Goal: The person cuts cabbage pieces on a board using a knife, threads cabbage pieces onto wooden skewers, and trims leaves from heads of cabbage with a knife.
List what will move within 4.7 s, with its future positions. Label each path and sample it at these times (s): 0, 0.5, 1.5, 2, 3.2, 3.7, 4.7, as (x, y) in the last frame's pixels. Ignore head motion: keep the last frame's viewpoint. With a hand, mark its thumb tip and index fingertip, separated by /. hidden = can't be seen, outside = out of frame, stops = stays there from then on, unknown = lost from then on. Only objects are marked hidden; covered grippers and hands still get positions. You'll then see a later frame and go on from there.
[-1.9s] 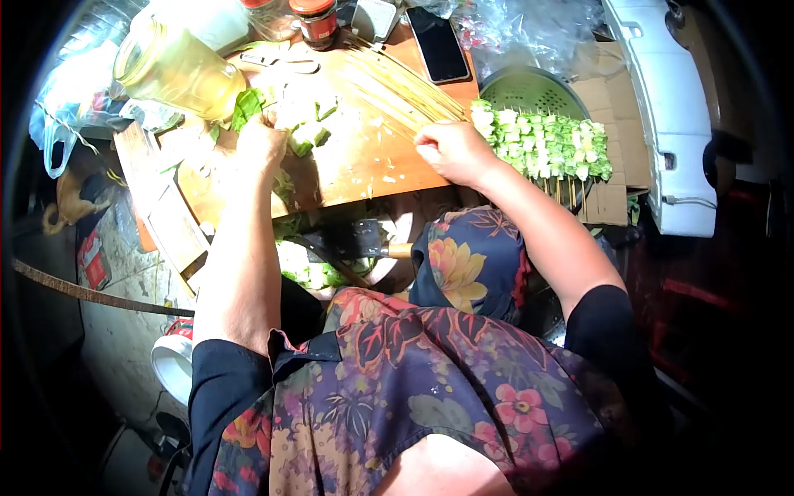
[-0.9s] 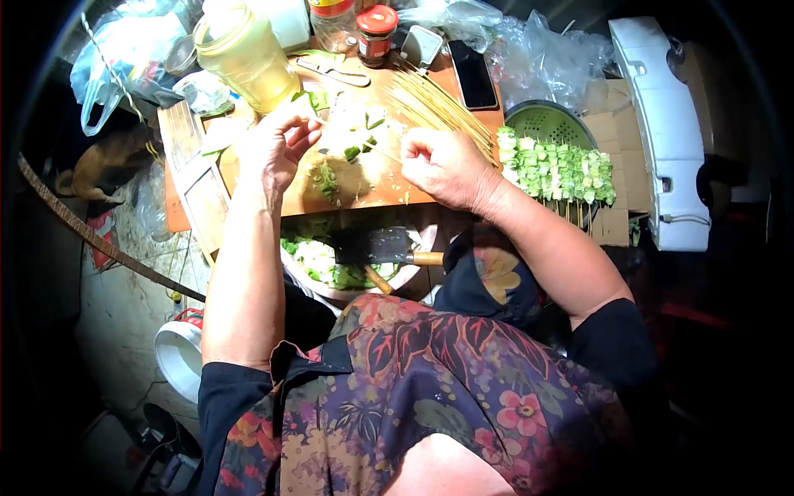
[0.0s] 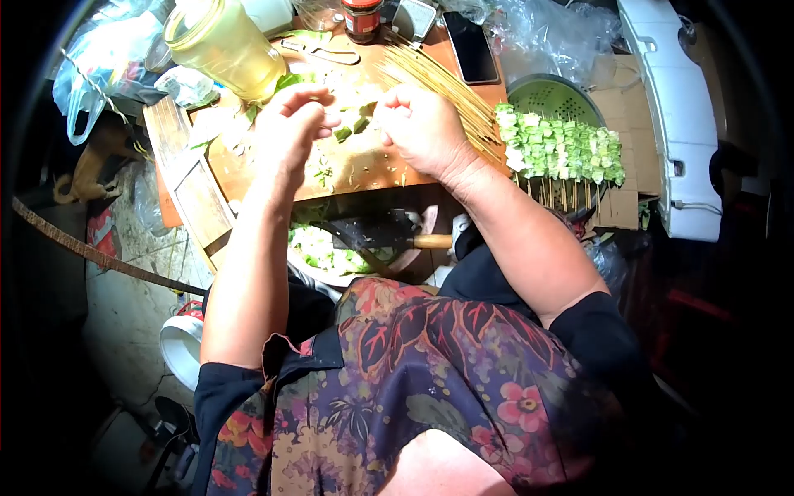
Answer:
wooden skewer for cabbage pieces: (354, 107) (372, 82) (314, 116) (350, 116) (357, 113) (351, 111) (384, 77)
small cabbage piece: hidden (338, 127) (251, 86) (345, 111) hidden hidden hidden
left hand: (322, 107)/(325, 89) (337, 134)/(329, 135) (254, 94)/(249, 84) (319, 123)/(333, 98) (290, 88)/(288, 87) (281, 79)/(273, 77) (332, 92)/(327, 90)
right hand: (377, 114)/(378, 119) (383, 95)/(384, 99) (364, 140)/(366, 144) (376, 124)/(376, 129) (393, 131)/(396, 138) (392, 134)/(388, 138) (410, 99)/(407, 108)

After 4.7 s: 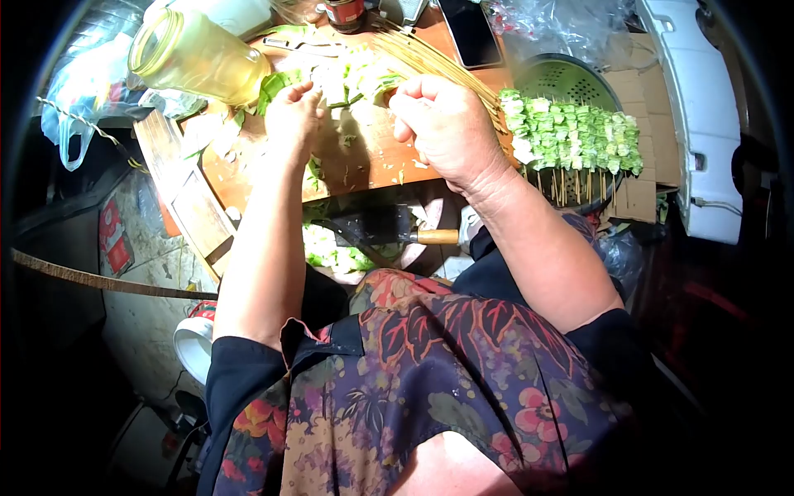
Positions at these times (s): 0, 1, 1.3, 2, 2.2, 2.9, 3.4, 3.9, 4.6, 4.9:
wooden skewer for cabbage pieces: (360, 77) (340, 104) (346, 101) (375, 62) (379, 60) (379, 76) (359, 88) (361, 85) (361, 83) (368, 98)
small cabbage piece: (318, 97) (280, 70) (287, 64) hidden hidden hidden hidden hidden hidden hidden
small cabbage piece: hidden hidden hidden hidden (348, 93) (326, 57) (292, 52) (291, 41) (325, 59) hidden
left hand: (318, 90)/(313, 87) (270, 75)/(266, 74) (282, 68)/(272, 62) (328, 79)/(326, 74) (356, 91)/(347, 90) (327, 61)/(317, 58) (277, 55)/(280, 54) (282, 48)/(282, 42) (298, 61)/(309, 49) (262, 85)/(261, 67)
right hand: (392, 99)/(389, 110) (381, 132)/(382, 139) (385, 131)/(384, 141) (410, 94)/(404, 104) (413, 95)/(410, 107) (413, 103)/(409, 114) (399, 116)/(396, 126) (401, 119)/(399, 127) (403, 115)/(401, 124) (407, 119)/(407, 130)

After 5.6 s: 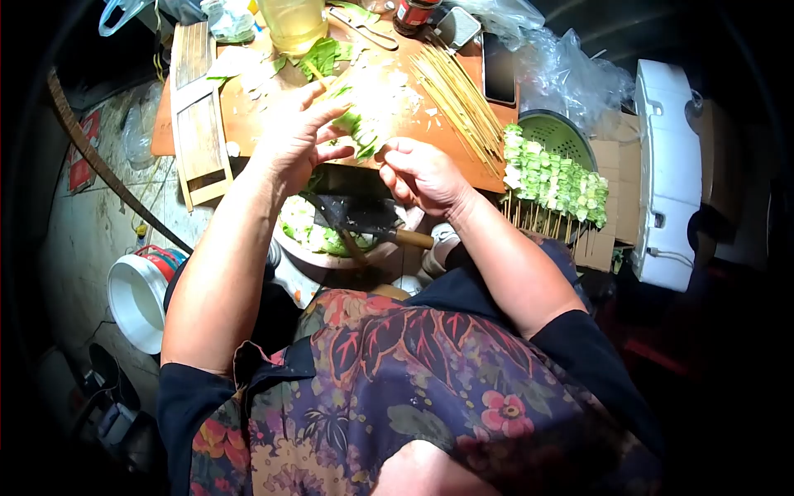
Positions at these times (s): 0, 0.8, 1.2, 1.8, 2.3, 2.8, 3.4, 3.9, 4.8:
wooden skewer for cabbage pieces: (354, 122) (274, 177) (269, 231) (293, 250) (265, 254) (280, 256) (270, 249) (252, 245) (272, 248)
small curved knife with wooden handle: (349, 241) (340, 233) (335, 224) (322, 283) (349, 263) (338, 262) (332, 276) (339, 261) (337, 277)
left hand: (340, 100)/(333, 85) (247, 176)/(237, 164) (261, 246)/(247, 227) (294, 278)/(276, 260) (265, 273)/(248, 254) (278, 275)/(269, 256) (302, 291)/(274, 254) (280, 284)/(257, 258) (290, 296)/(288, 265)
right hand: (389, 151)/(378, 156) (347, 249)/(357, 229) (346, 264)/(353, 248) (348, 303)/(353, 289) (363, 286)/(367, 268) (344, 300)/(349, 277) (349, 298)/(356, 285) (354, 290)/(358, 270) (337, 318)/(344, 308)

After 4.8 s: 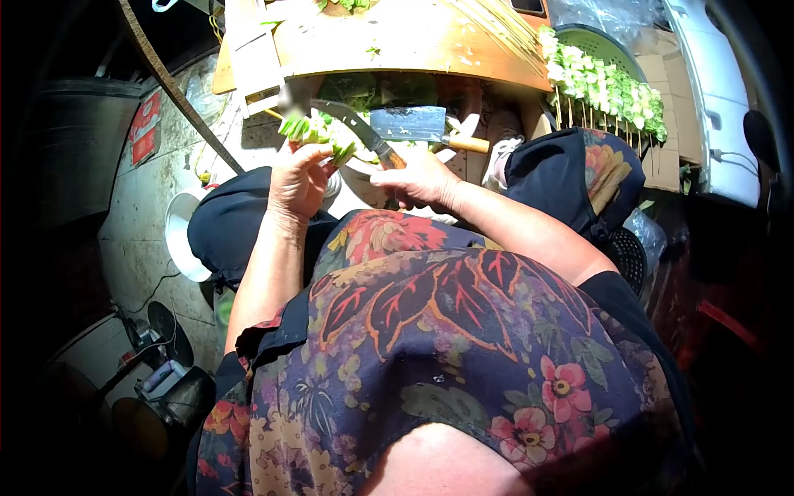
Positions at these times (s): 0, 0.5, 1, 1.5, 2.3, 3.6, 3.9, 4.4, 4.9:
wooden skewer for cabbage pieces: (318, 136) (308, 141) (303, 145) (329, 146) (318, 120) (491, 31) stops
small curved knife with wooden handle: (375, 143) (359, 147) (361, 153) (366, 147) hidden (386, 147) stops
left hand: (322, 146)/(323, 122) (315, 140)/(313, 133) (294, 134)/(292, 133) (343, 154)/(338, 137) (326, 119)/(318, 101) (417, 137)/(419, 114) (414, 121)/(411, 110) (409, 126)/(409, 122) (174, 229)/(174, 218)
right hand: (371, 178)/(382, 175) (382, 173)/(385, 150) (386, 178)/(381, 151) (385, 169)/(391, 152) (387, 142)/(388, 130) (426, 42)/(443, 13) (383, 14)/outside (374, 106)/(349, 85) (460, 87)/(451, 75)

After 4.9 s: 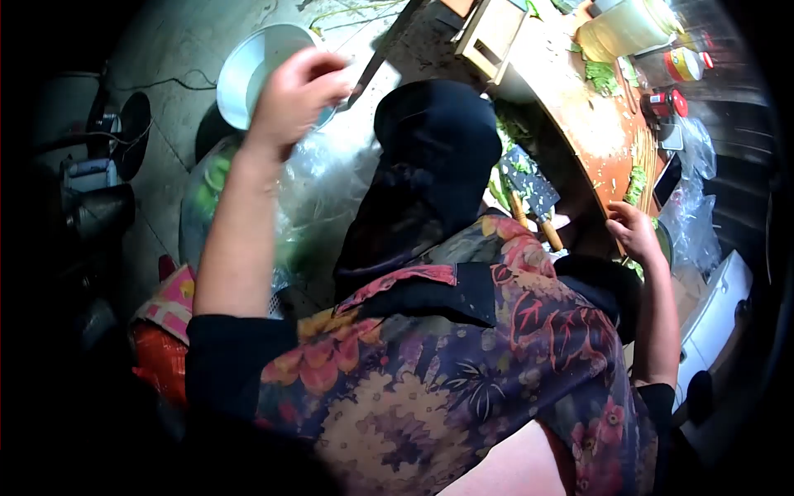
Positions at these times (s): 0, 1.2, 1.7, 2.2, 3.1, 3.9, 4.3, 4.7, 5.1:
cleaver with wooden handle: (530, 184) hidden hidden hidden (531, 186) (528, 177) (585, 202) (597, 170) (587, 129)
head of green cabbage: hidden (282, 248) (290, 243) (297, 231) (269, 220) (695, 136) (628, 156) (633, 142) (622, 133)
left hand: (348, 74)/(353, 62) (298, 274)/(303, 264) (297, 240)/(276, 245) (309, 234)/(276, 223) (275, 231)/(233, 213) (610, 117)/(701, 74) (588, 137)/(632, 147) (603, 120)/(638, 99) (617, 119)/(618, 95)
right hand: (609, 222)/(608, 207) (609, 237)/(608, 225) (607, 238)/(607, 226) (605, 240)/(605, 228) (551, 236)/(550, 227) (548, 233)/(544, 224) (595, 274)/(599, 254) (612, 231)/(623, 216) (615, 216)/(627, 198)

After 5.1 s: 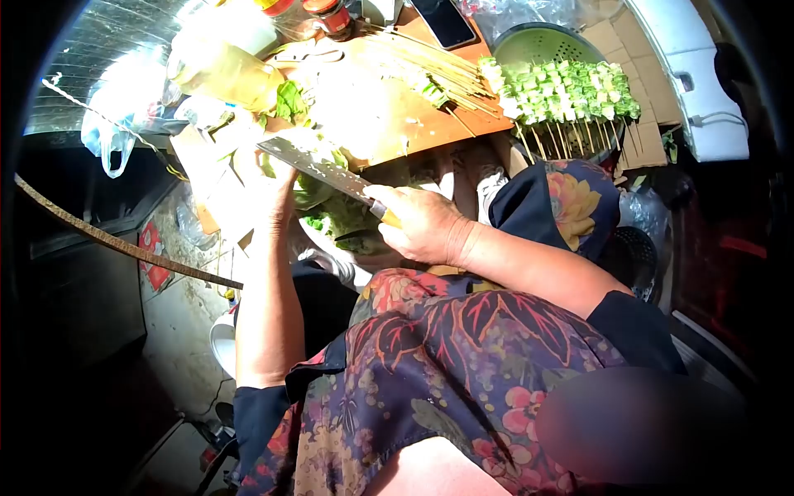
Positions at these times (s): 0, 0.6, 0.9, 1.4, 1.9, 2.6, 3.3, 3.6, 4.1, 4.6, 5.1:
cleaver with wooden handle: (323, 170) (326, 157) (322, 144) (317, 132) (334, 143) (361, 149) (361, 126) (380, 126) (394, 173) hidden hidden
head of green cabbage: (305, 167) (314, 156) (315, 151) (321, 145) (326, 155) (297, 188) (264, 184) (271, 168) (324, 139) (314, 124) (313, 126)
left hand: (297, 157)/(275, 142) (305, 139)/(285, 125) (305, 137)/(286, 132) (314, 141)/(295, 125) (313, 141)/(292, 127) (275, 173)/(279, 162) (230, 193)/(238, 184) (235, 189)/(242, 175) (303, 150)/(289, 120) (304, 184)/(271, 102) (308, 177)/(272, 111)
right hand: (386, 223)/(375, 190) (383, 211)/(373, 177) (374, 190)/(373, 176) (356, 175)/(361, 169) (373, 186)/(376, 172) (414, 179)/(412, 165) (417, 166)/(414, 144) (404, 154)/(405, 137) (367, 142)/(357, 96) (380, 160)/(363, 62) (377, 175)/(365, 57)

